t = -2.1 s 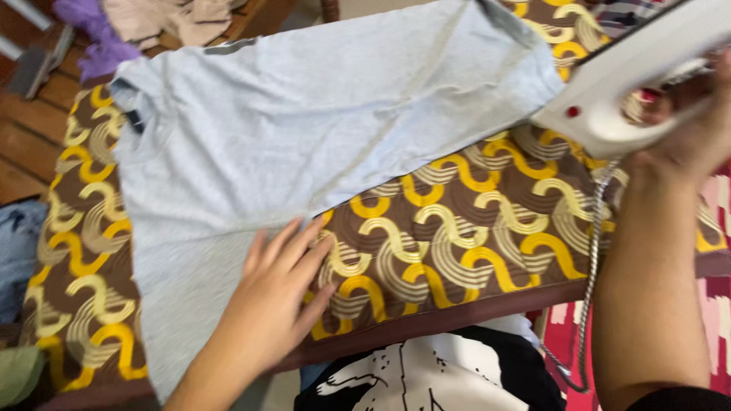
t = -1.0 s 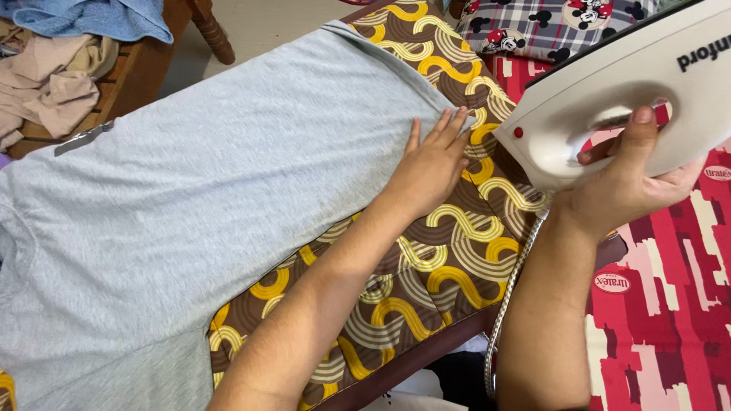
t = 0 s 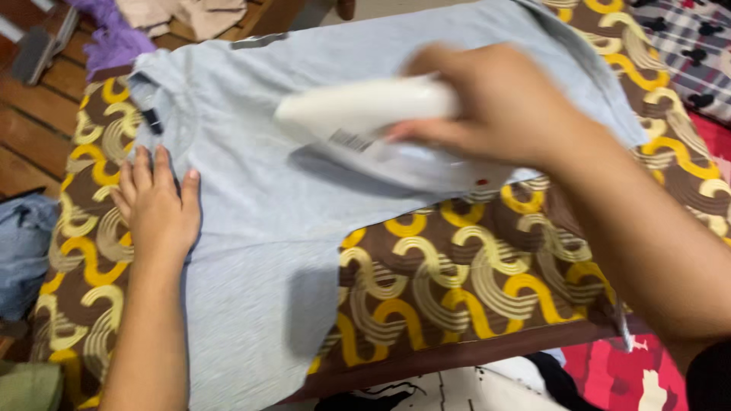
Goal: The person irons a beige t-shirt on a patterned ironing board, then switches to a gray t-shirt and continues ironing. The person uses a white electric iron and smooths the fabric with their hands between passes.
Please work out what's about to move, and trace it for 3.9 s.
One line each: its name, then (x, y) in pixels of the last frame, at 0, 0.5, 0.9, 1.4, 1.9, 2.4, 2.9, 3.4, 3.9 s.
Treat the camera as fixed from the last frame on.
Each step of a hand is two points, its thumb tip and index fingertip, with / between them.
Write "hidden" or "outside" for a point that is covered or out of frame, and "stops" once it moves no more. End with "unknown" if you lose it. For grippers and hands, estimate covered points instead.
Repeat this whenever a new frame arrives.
white electric iron: (394, 131) (272, 148) (278, 150) (272, 151) (259, 176) (225, 184) (213, 182) (222, 181) (243, 186)
left hand: (194, 175)/(160, 151) (168, 172)/(136, 148) (159, 175)/(130, 158) (210, 297)/(171, 271) (194, 340)/(153, 318) (191, 273)/(126, 247) (201, 276)/(147, 257) (205, 274)/(135, 261) (204, 275)/(141, 258)
right hand: (404, 136)/(408, 84) (226, 131)/(248, 98) (244, 156)/(239, 119) (227, 145)/(237, 104) (214, 177)/(212, 139) (170, 185)/(186, 148) (154, 178)/(170, 138) (164, 189)/(179, 145) (199, 198)/(217, 155)

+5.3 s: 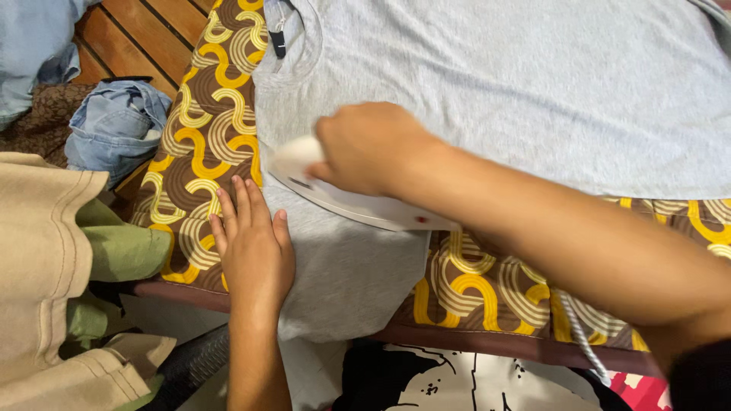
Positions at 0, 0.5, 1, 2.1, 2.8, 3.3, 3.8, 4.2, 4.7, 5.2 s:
white electric iron: (360, 194) (368, 211) (344, 211) (391, 171) (352, 127) (419, 181) (411, 114) (467, 149) (475, 139) (462, 112)
left hand: (280, 212)/(247, 181) (274, 213)/(239, 183) (271, 216)/(240, 185) (295, 180)/(254, 139) (301, 180)/(253, 146) (314, 111)/(293, 80) (329, 100)/(306, 61) (332, 101)/(307, 62) (335, 101)/(310, 63) (343, 105)/(314, 67)
right hand: (313, 176)/(346, 150) (319, 192)/(351, 161) (292, 186)/(320, 163) (359, 129)/(372, 103) (301, 102)/(304, 70) (395, 139)/(406, 115) (388, 54)/(404, 25) (450, 100)/(464, 63) (459, 95)/(471, 58) (439, 57)/(454, 23)

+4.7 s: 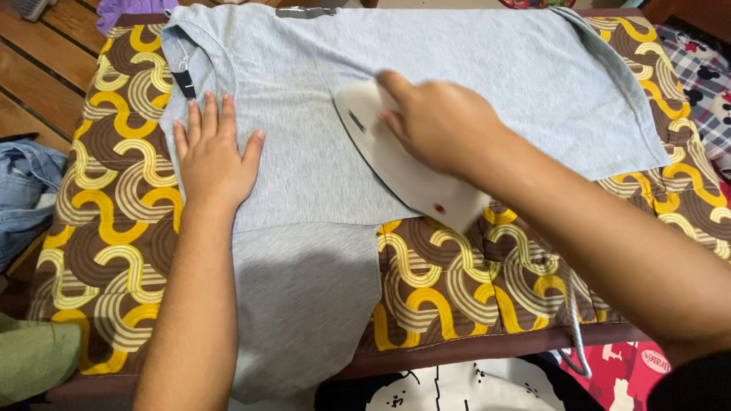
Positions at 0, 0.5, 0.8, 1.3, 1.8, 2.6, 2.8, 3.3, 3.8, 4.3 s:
white electric iron: (409, 156) (392, 131) (435, 185) (435, 149) (483, 184) (505, 169) (503, 155) (516, 146) (554, 189) (554, 165)
left hand: (260, 134)/(225, 97) (270, 136)/(231, 100) (271, 139)/(232, 102) (267, 140)/(231, 103) (262, 152)/(222, 115) (364, 150)/(344, 105) (419, 144)/(400, 94) (411, 148)/(395, 99) (408, 152)/(391, 103) (408, 151)/(392, 105)
right hand: (387, 117)/(391, 81) (361, 82)/(369, 48) (417, 145)/(421, 105) (412, 102)/(421, 68) (466, 137)/(474, 103) (490, 119)/(501, 91) (495, 103)/(508, 75) (508, 93)/(522, 66) (544, 143)/(553, 114) (545, 121)/(559, 95)

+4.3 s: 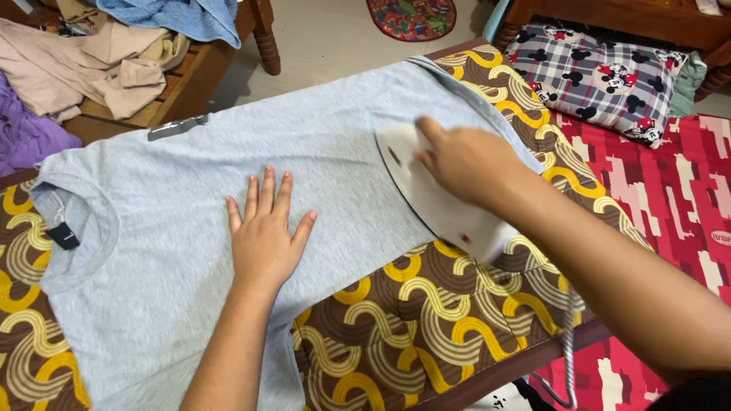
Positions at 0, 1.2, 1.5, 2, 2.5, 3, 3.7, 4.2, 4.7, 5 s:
white electric iron: (443, 191) (480, 179) (488, 191) (499, 176) (497, 152) (491, 138) (604, 161) (399, 178) (395, 175) (376, 157)
left hand: (313, 213)/(286, 174) (310, 212)/(280, 175) (309, 214)/(275, 176) (308, 216)/(272, 179) (314, 219)/(276, 179) (312, 219)/(277, 181) (310, 219)/(275, 182) (322, 252)/(269, 198) (324, 257)/(264, 204) (322, 255)/(257, 205)
right hand: (420, 156)/(426, 128) (453, 133)/(465, 105) (468, 150)/(477, 123) (480, 135)/(489, 105) (479, 108)/(486, 77) (475, 95)/(487, 71) (575, 124)/(592, 91) (376, 171)/(365, 138) (371, 178)/(396, 144) (351, 163)/(379, 131)

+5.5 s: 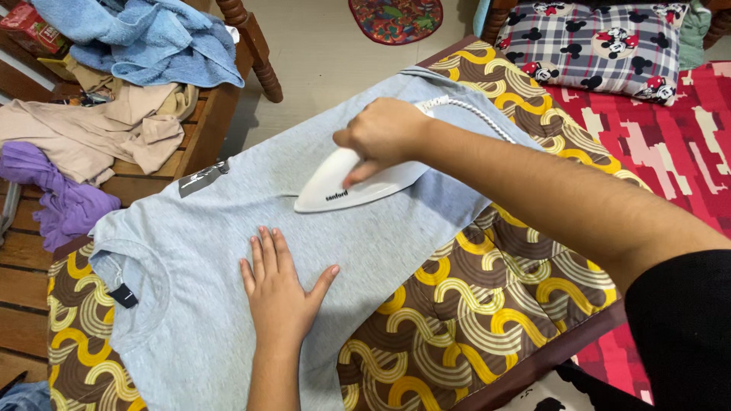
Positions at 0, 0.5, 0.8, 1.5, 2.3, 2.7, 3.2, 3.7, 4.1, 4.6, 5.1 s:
white electric iron: (365, 171) (357, 182) (343, 179) (429, 234) (430, 251) (473, 193) (484, 187) (627, 117) (686, 79) outside outside
light gray t-shirt: (303, 228) (303, 228) (303, 228) (303, 228) (303, 228) (303, 228) (303, 228) (303, 228) (311, 244) (327, 232) (355, 223)
left hand: (337, 268)/(270, 232) (320, 263)/(253, 234) (268, 252)/(231, 231) (244, 257)/(213, 238) (267, 264)/(236, 238) (269, 267)/(236, 239) (268, 269)/(235, 240) (377, 247)/(350, 207) (526, 189)/(523, 150) (554, 170)/(551, 152) (609, 228)/(604, 207)
right hand: (350, 183)/(363, 144) (337, 194)/(353, 155) (325, 202)/(338, 163) (417, 253)/(420, 211) (407, 263)/(432, 229) (460, 204)/(486, 170) (457, 190)/(487, 161) (610, 77)/(665, 81) outside/(707, 104) outside outside

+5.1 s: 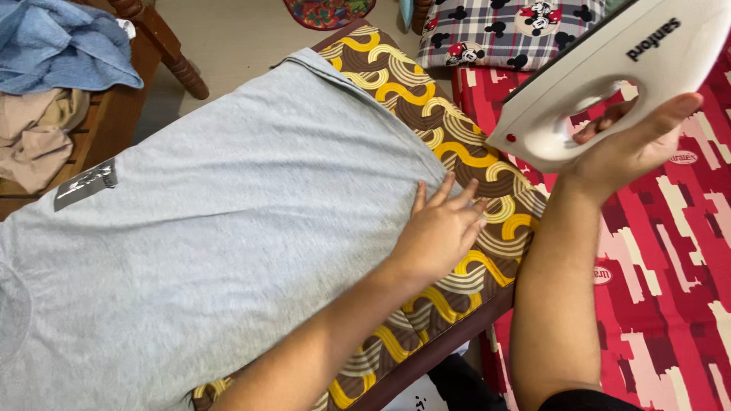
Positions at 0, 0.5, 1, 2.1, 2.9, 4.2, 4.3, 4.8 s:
white electric iron: (611, 86) (608, 80) (597, 73) (492, 73) (307, 160) (86, 289) (81, 287) (71, 285)
light gray t-shirt: (188, 240) (178, 230) (203, 201) (230, 215) (216, 238) (202, 265) stops
left hand: (484, 220)/(484, 198) (333, 105)/(327, 58) (343, 49)/(351, 28) (363, 133)/(355, 90) (33, 397)/outside outside outside outside
right hand: (686, 117)/(628, 92) (690, 108)/(625, 91) (676, 98)/(606, 101) (545, 99)/(522, 110) (320, 165)/(346, 124) (22, 316)/(37, 264) (22, 308)/(38, 256) (18, 311)/(32, 255)

